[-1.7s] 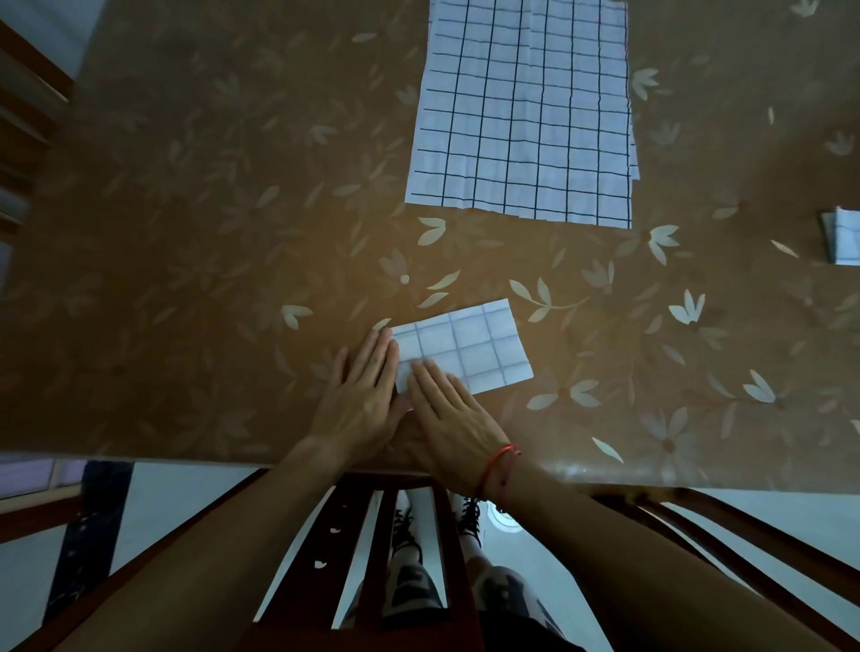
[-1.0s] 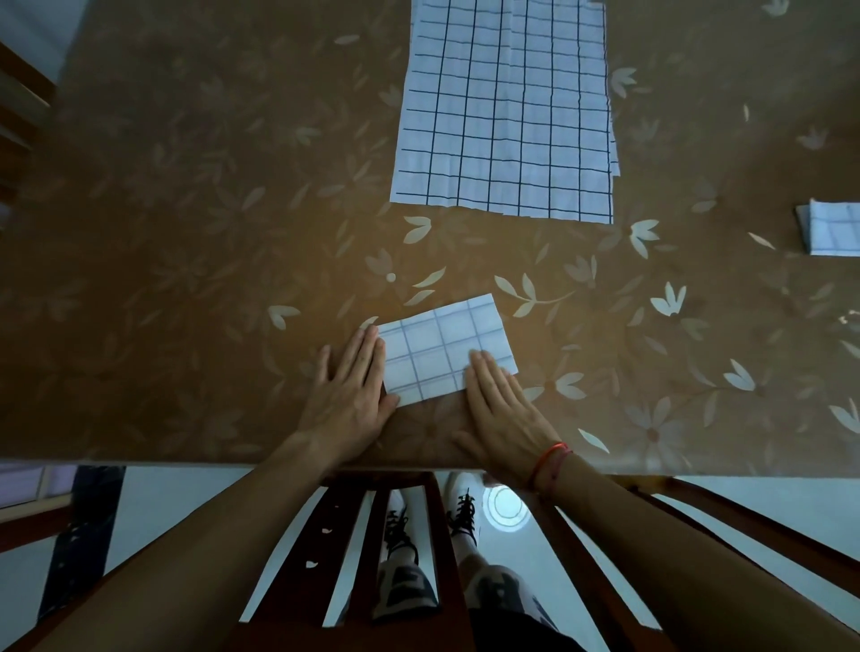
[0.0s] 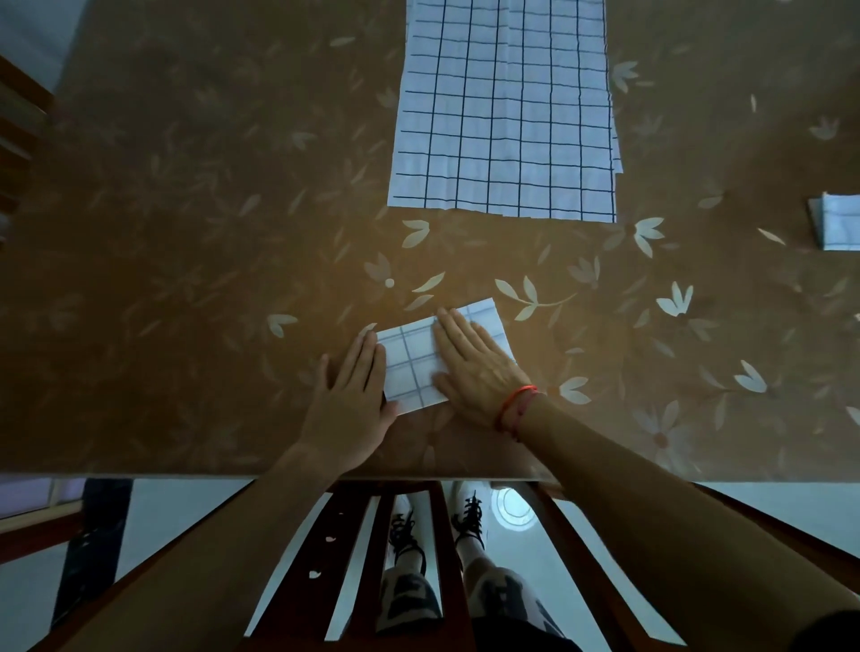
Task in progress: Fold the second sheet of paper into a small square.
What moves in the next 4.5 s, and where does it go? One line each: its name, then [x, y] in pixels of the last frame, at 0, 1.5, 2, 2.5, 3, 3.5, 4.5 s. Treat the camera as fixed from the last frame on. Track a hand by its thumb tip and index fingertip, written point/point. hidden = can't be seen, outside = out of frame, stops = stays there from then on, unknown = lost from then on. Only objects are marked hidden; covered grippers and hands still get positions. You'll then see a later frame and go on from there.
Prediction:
small folded grid-patterned sheet: [439, 356] [444, 360] [460, 348] [459, 392] [451, 388] [447, 370] [446, 367]
left hand: [396, 399]/[375, 351] [401, 394]/[381, 338] [434, 412]/[422, 349] [423, 437]/[432, 412] [407, 427]/[416, 417] [405, 384]/[404, 388] [405, 389]/[403, 356]
right hand: [438, 368]/[444, 319] [469, 326]/[472, 319] [503, 343]/[506, 337] [485, 430]/[500, 388] [511, 439]/[516, 422] [479, 382]/[480, 376] [471, 352]/[491, 356]

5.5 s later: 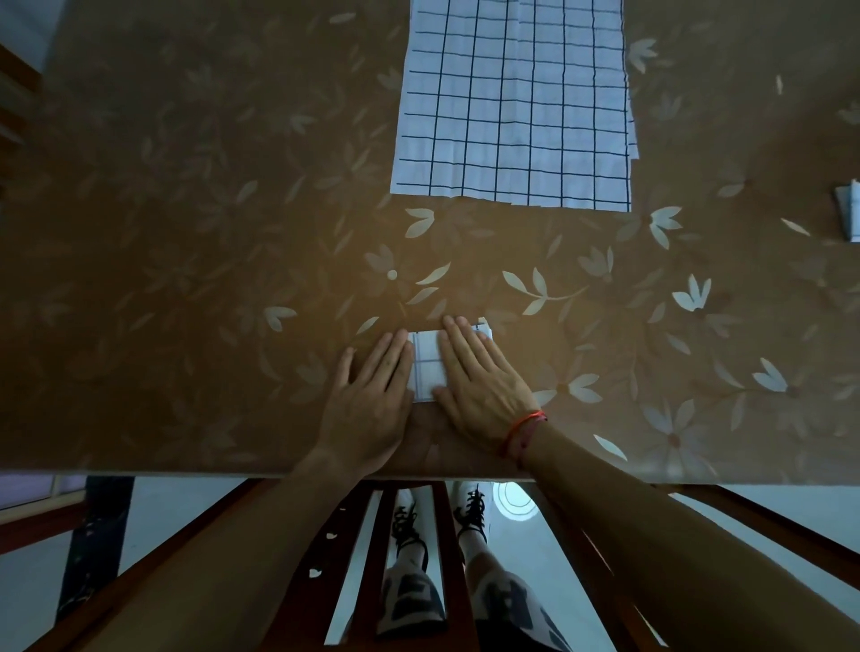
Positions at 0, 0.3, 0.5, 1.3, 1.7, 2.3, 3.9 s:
small folded grid-patterned sheet: [446, 364] [446, 364] [446, 364] [450, 364] [453, 368] [496, 352] [619, 364]
left hand: [404, 386]/[402, 346] [406, 386]/[404, 346] [407, 384]/[404, 347] [400, 356]/[408, 334] [404, 362]/[415, 361] [465, 340]/[451, 305] [579, 358]/[579, 355]
right hand: [440, 383]/[451, 335] [464, 381]/[481, 333] [464, 380]/[482, 336] [471, 371]/[473, 313] [472, 363]/[471, 307] [518, 347]/[518, 349] [652, 362]/[651, 360]

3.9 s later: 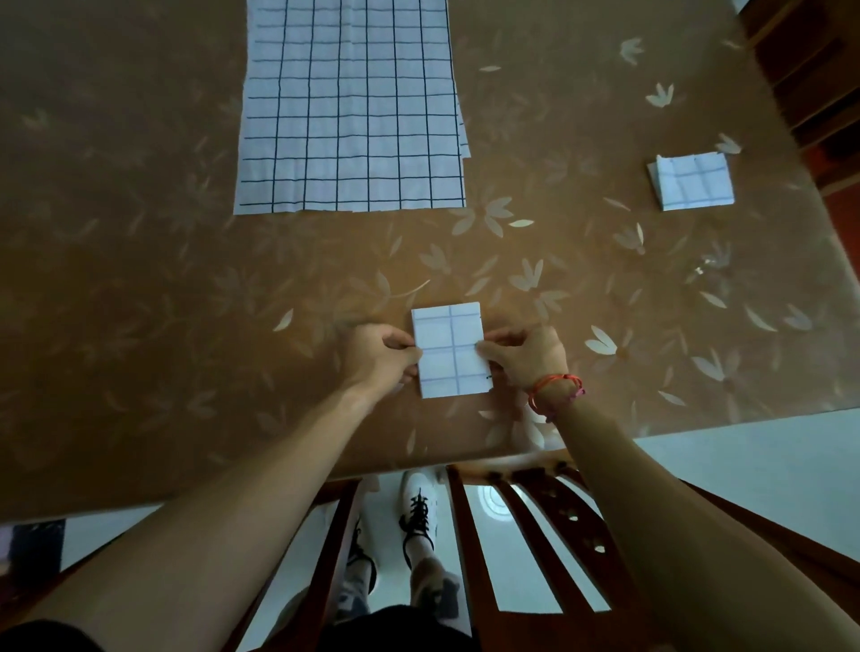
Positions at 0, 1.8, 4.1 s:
left hand: [415, 349]/[413, 346] [430, 355]/[420, 312] [417, 354]/[413, 372]
right hand: [479, 343]/[480, 342] [452, 353]/[463, 312] [485, 341]/[480, 339]

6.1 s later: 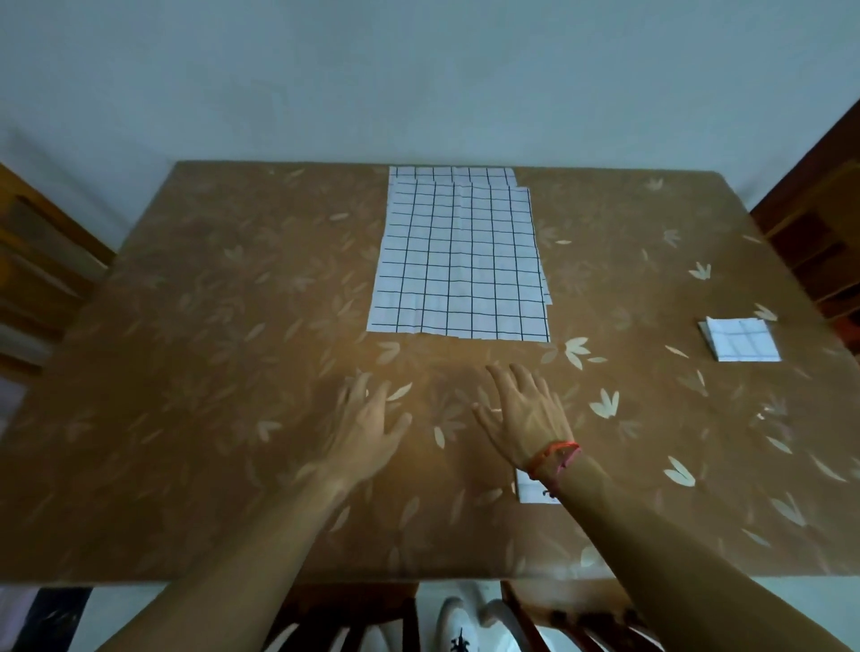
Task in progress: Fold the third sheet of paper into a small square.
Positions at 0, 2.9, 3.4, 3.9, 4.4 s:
white grid-patterned sheet: [460, 258] [346, 369] [328, 468] [334, 482] [347, 454]
left hand: [409, 409]/[390, 383] [229, 466]/[235, 464] [200, 529]/[174, 551] [204, 449]/[188, 472] [247, 406]/[234, 422]
right hand: [493, 402]/[516, 398] [466, 433]/[474, 432] [467, 493]/[481, 501] [448, 429]/[466, 434] [439, 397]/[449, 392]

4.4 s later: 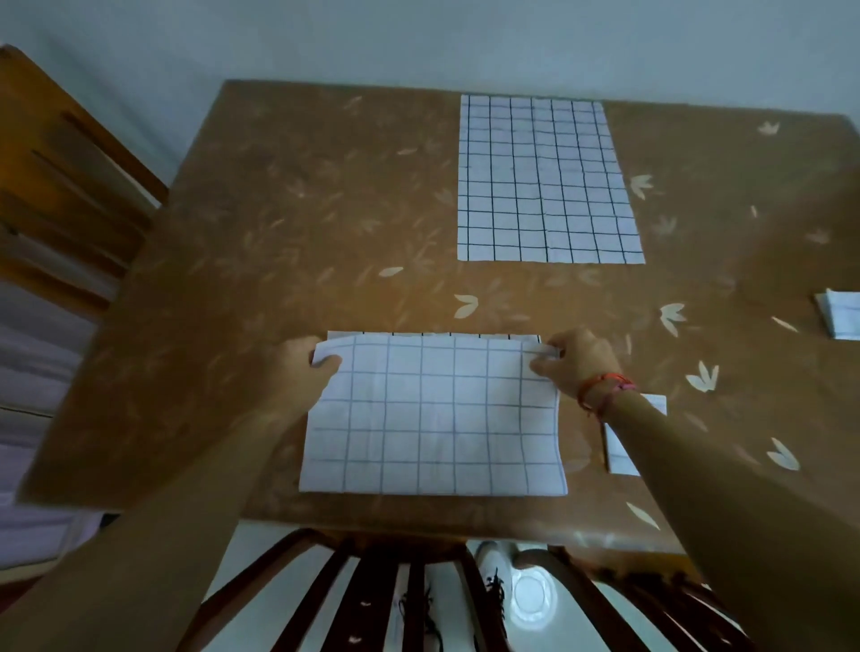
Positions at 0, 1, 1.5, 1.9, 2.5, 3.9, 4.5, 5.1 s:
left hand: [333, 356]/[325, 373] [410, 504]/[411, 466] [432, 535]/[418, 489] [427, 534]/[415, 480] [417, 534]/[403, 479] [358, 523]/[334, 468] [393, 501]/[372, 451] [445, 503]/[440, 455]
right hand: [534, 360]/[542, 355] [468, 462]/[474, 422] [438, 545]/[438, 481] [424, 539]/[432, 475] [421, 540]/[434, 478] [516, 548]/[543, 482] [528, 510]/[539, 468] [560, 450]/[554, 456]

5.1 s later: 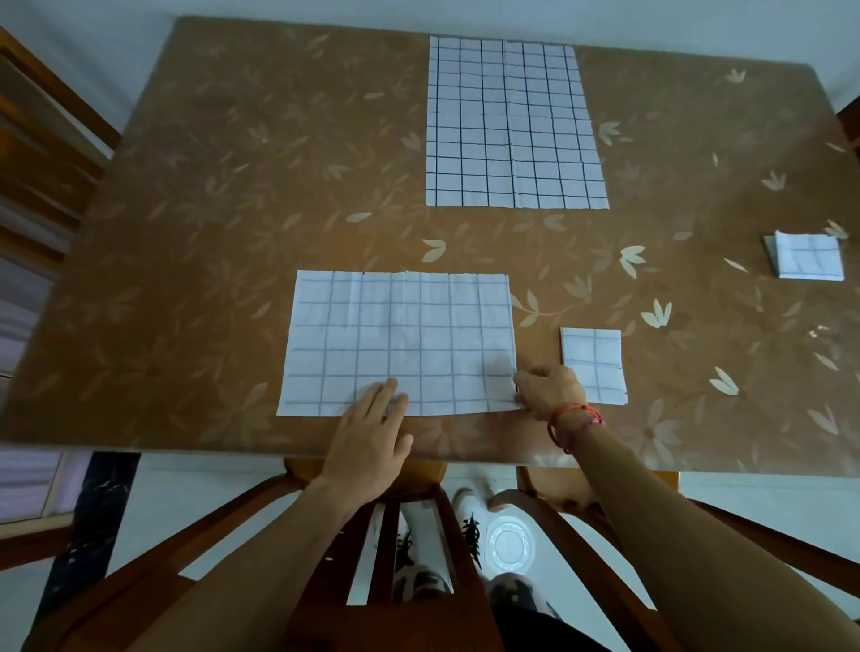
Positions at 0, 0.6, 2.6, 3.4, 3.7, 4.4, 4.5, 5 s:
white grid-patterned sheet: [400, 343] [402, 342] [424, 372] [423, 345] stops
left hand: [411, 430]/[407, 388] [411, 428]/[406, 389] [345, 427]/[376, 407] [346, 338]/[348, 361] [363, 363]/[351, 337] [347, 360]/[341, 340] [347, 359]/[339, 341] [345, 363]/[341, 362]
right hand: [519, 378]/[514, 385] [500, 374]/[507, 354] [520, 446]/[537, 434] [476, 353]/[480, 337] [480, 350]/[491, 337] [483, 353]/[495, 330] stops

